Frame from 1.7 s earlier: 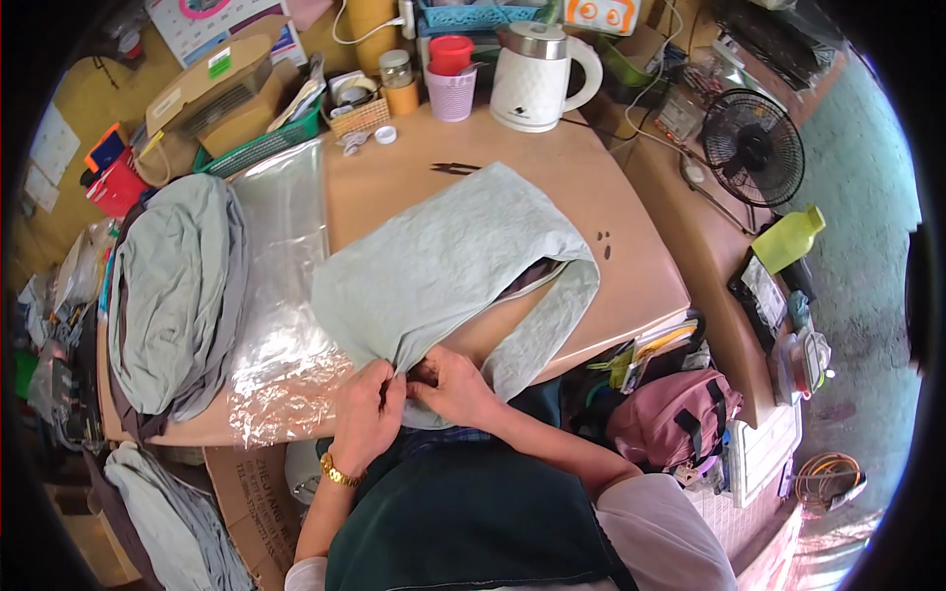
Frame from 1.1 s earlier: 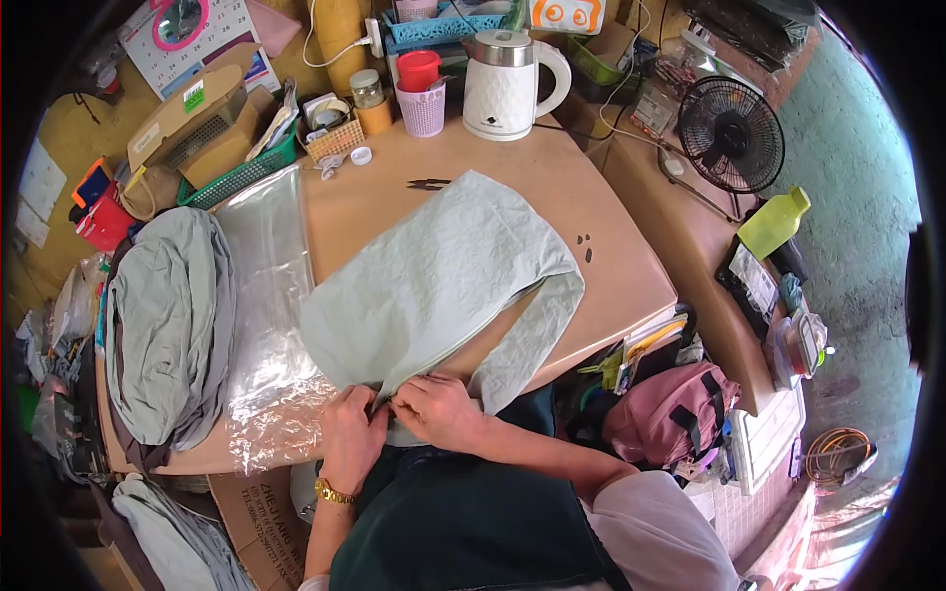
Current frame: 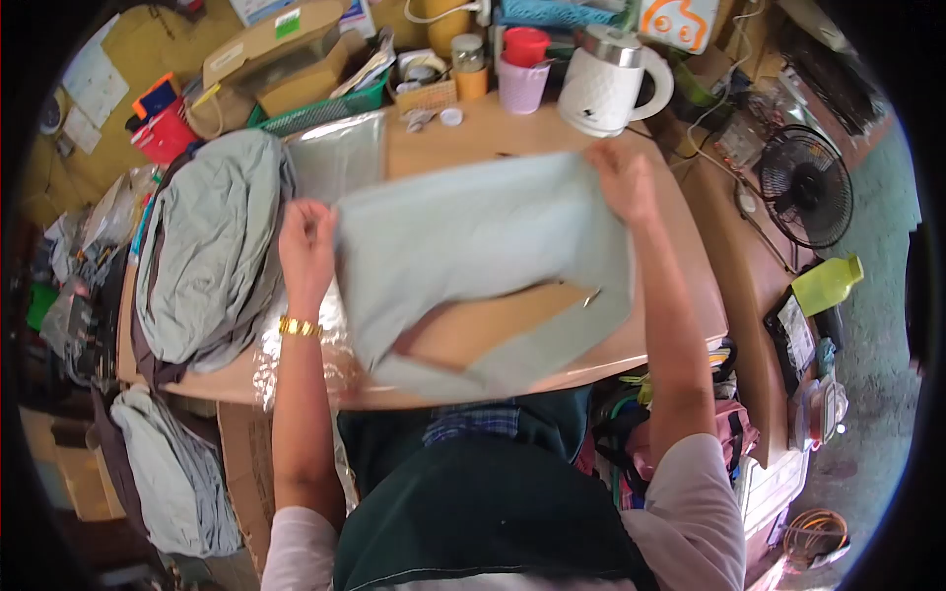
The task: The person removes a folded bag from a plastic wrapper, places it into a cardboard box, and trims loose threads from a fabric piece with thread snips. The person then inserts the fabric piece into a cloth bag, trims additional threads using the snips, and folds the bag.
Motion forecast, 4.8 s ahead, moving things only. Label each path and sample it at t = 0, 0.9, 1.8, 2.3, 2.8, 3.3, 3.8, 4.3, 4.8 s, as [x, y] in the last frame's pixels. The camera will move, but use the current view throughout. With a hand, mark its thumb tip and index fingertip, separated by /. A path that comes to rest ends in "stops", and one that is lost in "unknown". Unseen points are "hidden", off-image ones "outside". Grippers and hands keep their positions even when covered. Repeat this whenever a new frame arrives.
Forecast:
pale green cloth shoulder bag: [480, 239] [455, 226] [435, 233] [428, 234] [418, 240] [420, 228] [423, 228] [428, 225] [450, 219]
left hand: [329, 213]/[324, 211] [421, 303]/[406, 297] [507, 339]/[489, 336] [500, 331]/[470, 328] [486, 350]/[454, 352] [491, 293]/[461, 309] [491, 315]/[454, 331] [478, 350]/[444, 349] [457, 377]/[427, 371]
right hand: [584, 166]/[590, 147] [564, 284]/[568, 293] [543, 291]/[537, 304] [527, 289]/[510, 293] [481, 262]/[517, 269] [540, 259]/[552, 261] [516, 283]/[505, 282] [516, 286]/[512, 290] [563, 244]/[555, 242]

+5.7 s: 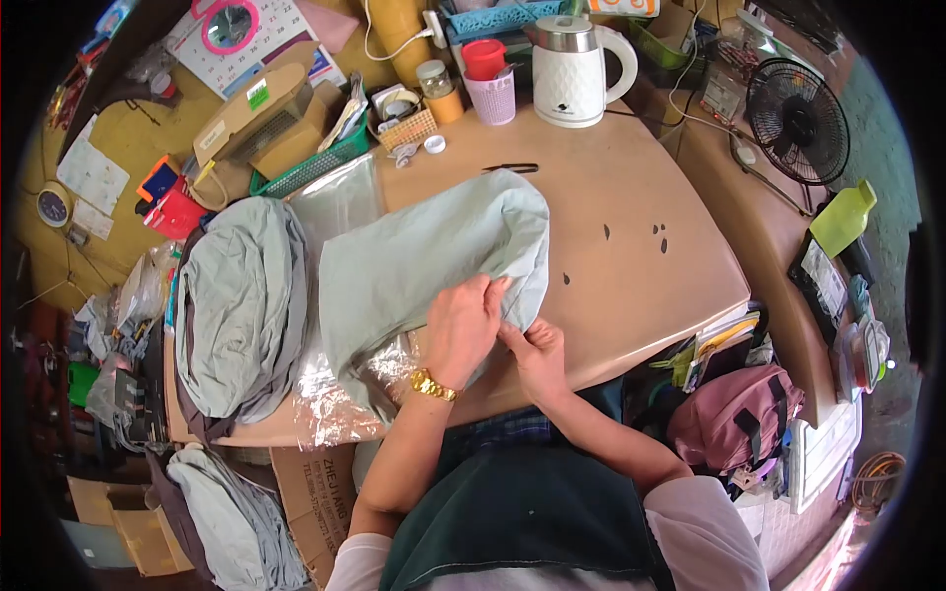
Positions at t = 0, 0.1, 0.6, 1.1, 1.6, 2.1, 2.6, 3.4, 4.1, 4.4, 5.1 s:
pale green cloth shoulder bag: [429, 263] [431, 259] [461, 250] [446, 244] [444, 245] [426, 246] [437, 241] [436, 244] [444, 273] [482, 286] [501, 299]
left hand: [509, 285]/[484, 300] [511, 284]/[485, 302] [495, 362]/[470, 363] [485, 337]/[460, 347] [483, 344]/[462, 341] [443, 351]/[450, 344] [421, 335]/[437, 330] [453, 354]/[464, 349] [357, 358]/[368, 344] [372, 376]/[393, 383] [383, 266]/[385, 272]
right hand: [505, 322]/[499, 323] [515, 318]/[507, 323] [572, 246]/[560, 252] [511, 329]/[502, 322] [497, 391]/[501, 378] [487, 279]/[491, 277] [536, 316]/[537, 313] [428, 326]/[445, 325] [578, 379]/[574, 317] [621, 352]/[623, 310] [577, 223]/[579, 218]

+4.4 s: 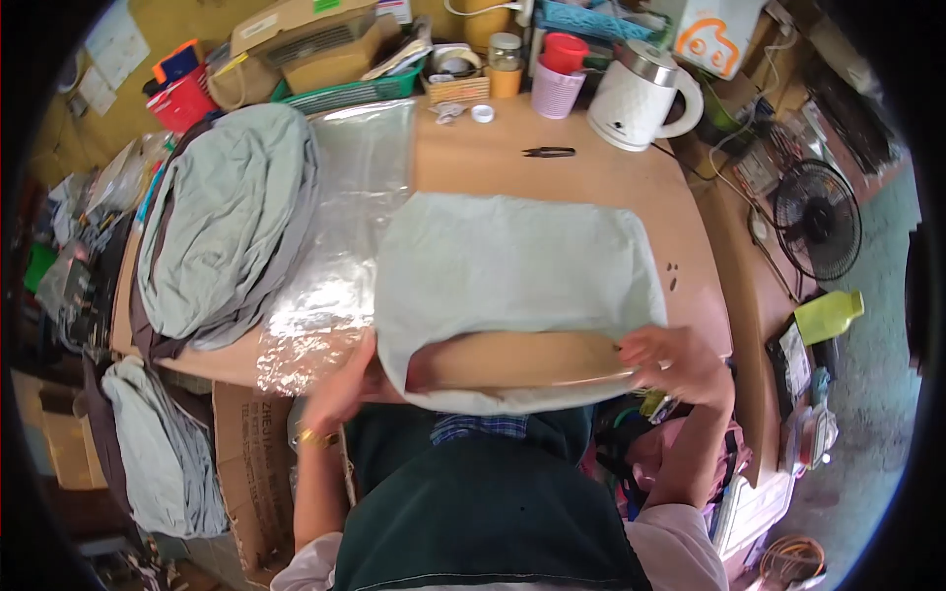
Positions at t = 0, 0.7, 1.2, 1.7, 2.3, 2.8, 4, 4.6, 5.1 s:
pale green cloth shoulder bag: [517, 269] [520, 287] [514, 297] [490, 319] [481, 321] [472, 322] [493, 352] [498, 385] [522, 348]
left hand: [368, 332]/[387, 344] [410, 217]/[407, 223] [492, 272]/[500, 231] [550, 340]/[551, 337] [548, 337]/[543, 337] [540, 339]/[536, 341] [542, 406]/[543, 394] [568, 314]/[560, 313] [438, 332]/[429, 303]
right hand: [633, 371]/[637, 332] [612, 238]/[613, 234] [606, 293]/[615, 297] [598, 330]/[608, 318] [571, 335]/[581, 331] [566, 342]/[575, 337] [612, 288]/[606, 319] [594, 321]/[613, 329] [622, 251]/[626, 275]

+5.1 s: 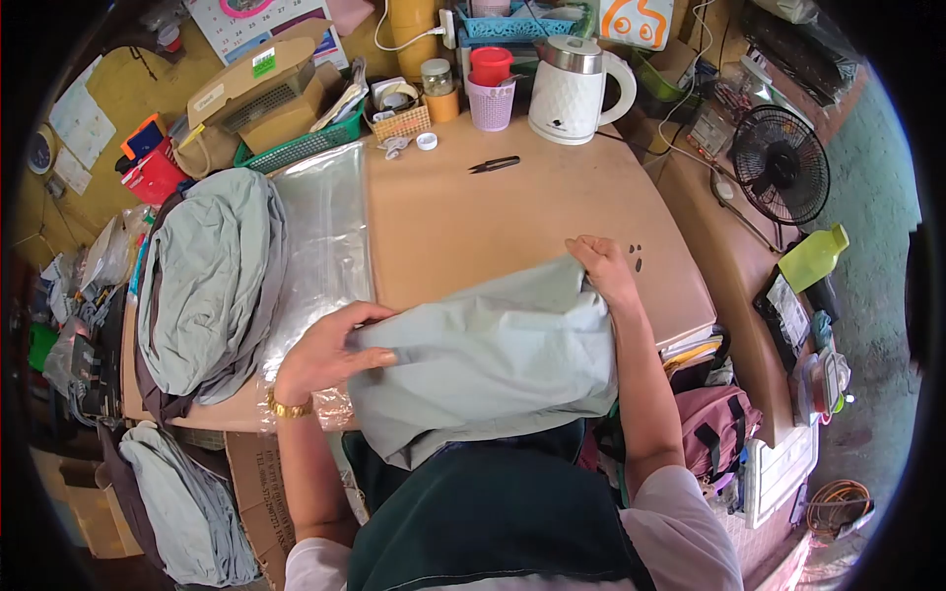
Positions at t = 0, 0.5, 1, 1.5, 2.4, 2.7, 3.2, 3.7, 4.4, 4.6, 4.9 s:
pale green cloth shoulder bag: [485, 355] [480, 342] [461, 157] [483, 275] [453, 282] [457, 281] [460, 288] [477, 274] [478, 277] [481, 285] [466, 288]
left hand: [398, 353]/[390, 328] [354, 304]/[355, 310] [270, 276]/[280, 264] [383, 358]/[372, 338] [352, 343]/[360, 325] [383, 344]/[378, 329] [346, 295]/[332, 285] [390, 323]/[366, 307] [422, 336]/[424, 341] [435, 356]/[434, 363] [369, 322]/[361, 317]
right hand: [570, 244]/[580, 266] [583, 255]/[582, 261] [715, 178]/[692, 169] [608, 313]/[605, 312] [590, 273]/[584, 270] [586, 261]/[583, 262] [597, 249]/[596, 257] [417, 293]/[426, 281] [400, 287]/[411, 285] [406, 257]/[425, 264] [380, 296]/[393, 288]

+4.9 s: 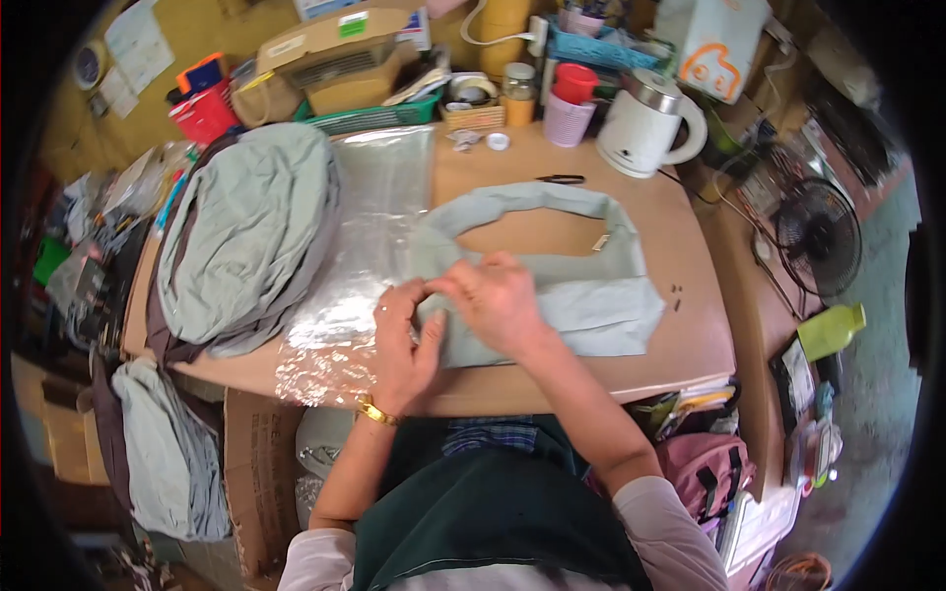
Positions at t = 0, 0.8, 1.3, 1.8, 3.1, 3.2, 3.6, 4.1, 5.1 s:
pale green cloth shoulder bag: [535, 295] [503, 305] [527, 302] [529, 311] [520, 312] [518, 305] [514, 314] [512, 323] [499, 327]
left hand: [429, 309]/[421, 302] [521, 299]/[515, 275] [604, 275]/[589, 273] [504, 360]/[500, 321] [505, 339]/[488, 281] [495, 323]/[472, 268] [476, 325]/[445, 275] [457, 286]/[445, 246] [545, 360]/[528, 304]
right hand: [448, 285]/[463, 280] [589, 274]/[581, 287] [592, 341]/[581, 360] [604, 338]/[617, 316] [559, 330]/[578, 284] [551, 321]/[571, 275] [552, 331]/[576, 285] [550, 343]/[579, 292] [538, 283]/[537, 280]

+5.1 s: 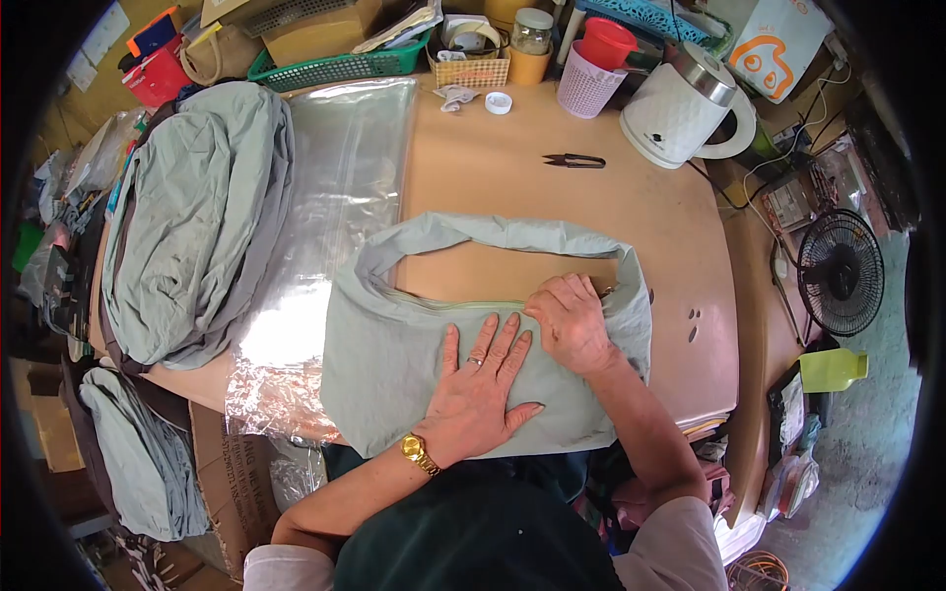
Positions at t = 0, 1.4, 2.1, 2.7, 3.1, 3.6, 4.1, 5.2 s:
black thread snips: [573, 161] [573, 161] [573, 161] [573, 161] [573, 161] [576, 164] [586, 324] [572, 318]
left hand: [537, 407]/[524, 336] [508, 353]/[510, 307] [517, 312]/[511, 311] [517, 312]/[511, 307] [519, 318]/[510, 309] [518, 318]/[511, 313] [513, 325]/[512, 326] [439, 331]/[443, 324]
right hand: [538, 306]/[538, 305] [549, 300]/[551, 302] [552, 296]/[554, 295] [546, 305]/[545, 304] [545, 302]/[548, 303] [578, 175]/[580, 155] [575, 331]/[591, 308] [552, 328]/[576, 307]

